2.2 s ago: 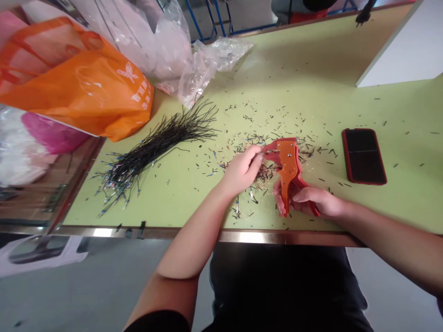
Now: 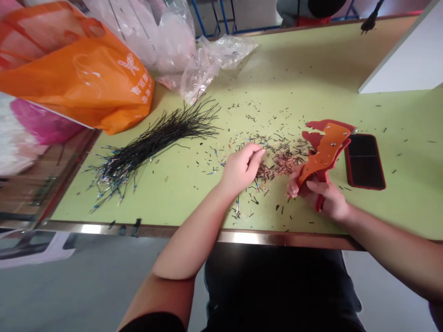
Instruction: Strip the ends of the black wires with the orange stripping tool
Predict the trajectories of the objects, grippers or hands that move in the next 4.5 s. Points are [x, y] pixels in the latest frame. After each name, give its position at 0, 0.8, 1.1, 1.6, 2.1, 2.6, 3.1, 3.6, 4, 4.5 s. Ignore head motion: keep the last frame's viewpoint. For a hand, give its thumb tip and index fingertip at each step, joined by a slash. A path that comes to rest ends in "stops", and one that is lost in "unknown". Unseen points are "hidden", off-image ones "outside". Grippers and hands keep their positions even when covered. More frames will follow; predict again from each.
orange and red wire stripper: [325, 156] [299, 166] [298, 165] [300, 166] [312, 158] [299, 164] [312, 159] [301, 167] stops
single thin black wire: [262, 149] [282, 167] [282, 167] [283, 168] [269, 156] [261, 149] [281, 166] [281, 165] [283, 168] [284, 169]
left hand: [262, 152]/[262, 156] [279, 169]/[279, 172] [280, 171]/[280, 174] [281, 171]/[280, 176] [268, 156]/[269, 162] [259, 150]/[261, 155] [278, 167]/[278, 172] [279, 167]/[279, 171] [280, 169]/[281, 174] [281, 172]/[280, 178]
right hand: [306, 183]/[296, 179] [290, 193]/[283, 199] [287, 192]/[282, 200] [286, 189]/[290, 203] [307, 180]/[290, 185] [307, 190]/[291, 196] [306, 186]/[290, 183] [293, 201]/[277, 195] [294, 203]/[282, 203] [291, 193]/[284, 201]

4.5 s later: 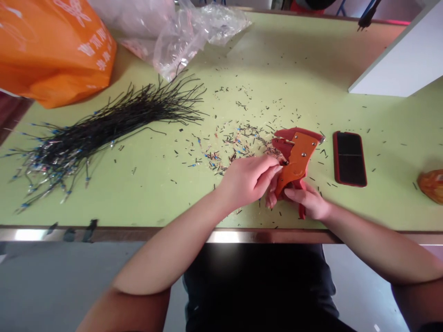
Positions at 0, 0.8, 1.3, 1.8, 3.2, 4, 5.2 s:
orange and red wire stripper: [297, 164] [303, 149] [298, 165] [290, 166] [412, 130] [299, 159] [304, 160]
single thin black wire: [279, 164] [267, 149] [260, 149] [258, 149] [236, 121] [274, 157] [283, 167]
left hand: [276, 167]/[274, 174] [266, 150]/[265, 157] [269, 150]/[256, 161] [263, 143]/[250, 168] [238, 127]/[237, 141] [269, 160]/[267, 169] [276, 170]/[276, 176]
right hand: [286, 191]/[277, 198] [302, 169]/[289, 180] [306, 204]/[293, 209] [298, 201]/[286, 206] [347, 170]/[323, 179] [294, 188]/[275, 183] [290, 188]/[282, 193]

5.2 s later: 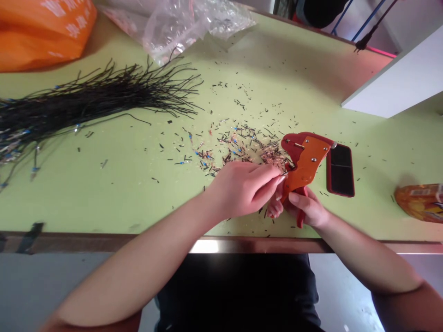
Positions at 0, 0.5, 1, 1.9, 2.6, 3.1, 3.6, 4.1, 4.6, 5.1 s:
orange and red wire stripper: [305, 169] [306, 168] [309, 164] [303, 176] [299, 181] [299, 181] [414, 147] [307, 175] stops
single thin black wire: [283, 174] [285, 175] [284, 175] [266, 154] [263, 157] [263, 157] [227, 115] [259, 154] [261, 152] [261, 150]
left hand: [277, 177]/[275, 183] [278, 179]/[275, 184] [278, 179]/[276, 183] [266, 154]/[263, 163] [265, 156]/[261, 166] [266, 154]/[257, 165] [226, 116]/[225, 141] [263, 154]/[252, 168] [263, 150]/[255, 165] [265, 148]/[257, 165]
right hand: [289, 197]/[280, 201] [290, 197]/[282, 203] [292, 189]/[290, 202] [309, 208]/[286, 213] [302, 212]/[287, 222] [299, 211]/[290, 220] [359, 203]/[321, 213] [313, 213]/[283, 207] [312, 217]/[288, 215] [312, 215]/[290, 214]

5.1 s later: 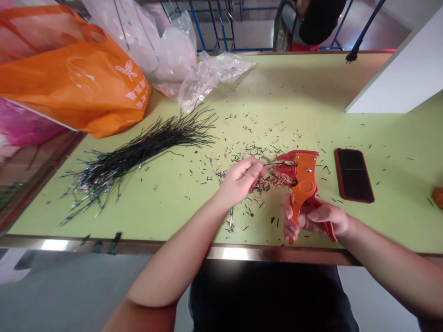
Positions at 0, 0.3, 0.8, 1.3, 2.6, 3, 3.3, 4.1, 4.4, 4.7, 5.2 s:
orange and red wire stripper: [305, 184] [306, 185] [304, 181] [321, 170] [307, 176] [307, 168] [301, 182] [298, 193] [303, 192] [304, 195] [296, 184]
single thin black wire: [263, 165] [265, 166] [263, 167] [245, 154] [281, 187] [265, 169] [266, 169] [266, 175] [264, 173] [263, 176] [261, 167]
left hand: [264, 164]/[262, 178] [265, 166]/[264, 179] [264, 166]/[261, 178] [246, 151]/[246, 160] [278, 188]/[277, 194] [264, 170]/[266, 180] [267, 167]/[266, 179] [267, 170]/[264, 181] [263, 170]/[263, 179] [261, 170]/[261, 185] [260, 165]/[259, 178]
right hand: [312, 218]/[292, 219] [303, 214]/[299, 222] [296, 206]/[300, 219] [318, 197]/[300, 194] [292, 201]/[292, 212] [309, 188]/[290, 197] [312, 212]/[291, 220] [298, 223]/[295, 230] [316, 224]/[286, 223] [304, 225]/[283, 211] [296, 205]/[280, 199]

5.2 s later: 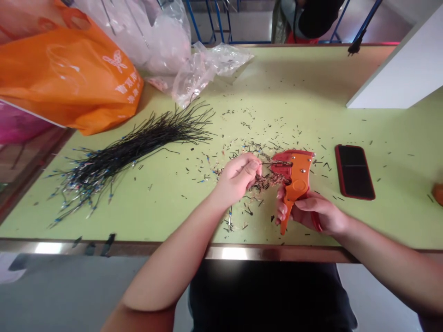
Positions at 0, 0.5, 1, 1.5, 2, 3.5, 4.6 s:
single thin black wire: [261, 164] [265, 166] [265, 166] [262, 163] [265, 166] [271, 170] [267, 171]
left hand: [259, 162]/[259, 176] [263, 166]/[263, 179] [266, 164]/[263, 177] [260, 163]/[260, 173] [262, 167]/[263, 175] [269, 173]/[268, 174] [265, 169]/[263, 177]
right hand: [298, 204]/[280, 198] [293, 200]/[288, 208] [294, 194]/[298, 208] [300, 190]/[282, 195] [308, 194]/[288, 205] [314, 195]/[288, 209] [310, 194]/[290, 210]

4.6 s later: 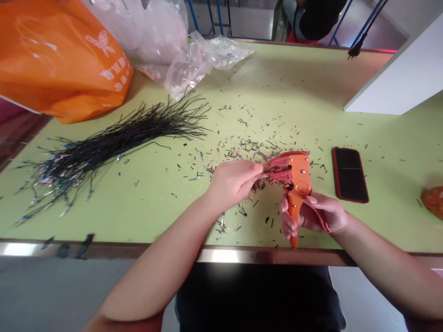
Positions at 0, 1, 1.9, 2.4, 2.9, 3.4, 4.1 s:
orange and red wire stripper: [300, 185] [299, 186] [302, 187] [308, 186] [329, 159] [309, 180] [301, 178]
single thin black wire: [264, 171] [264, 167] [261, 169] [256, 169] [225, 144] [257, 162] [260, 160]
left hand: [263, 169]/[259, 177] [262, 167]/[257, 177] [262, 166]/[253, 179] [257, 165]/[250, 182] [221, 130]/[218, 160] [257, 158]/[255, 175] [260, 160]/[260, 166]
right hand: [308, 197]/[287, 212] [301, 198]/[286, 211] [303, 198]/[294, 216] [328, 197]/[304, 212] [321, 180]/[318, 168] [312, 204]/[295, 200] [303, 199]/[286, 193]

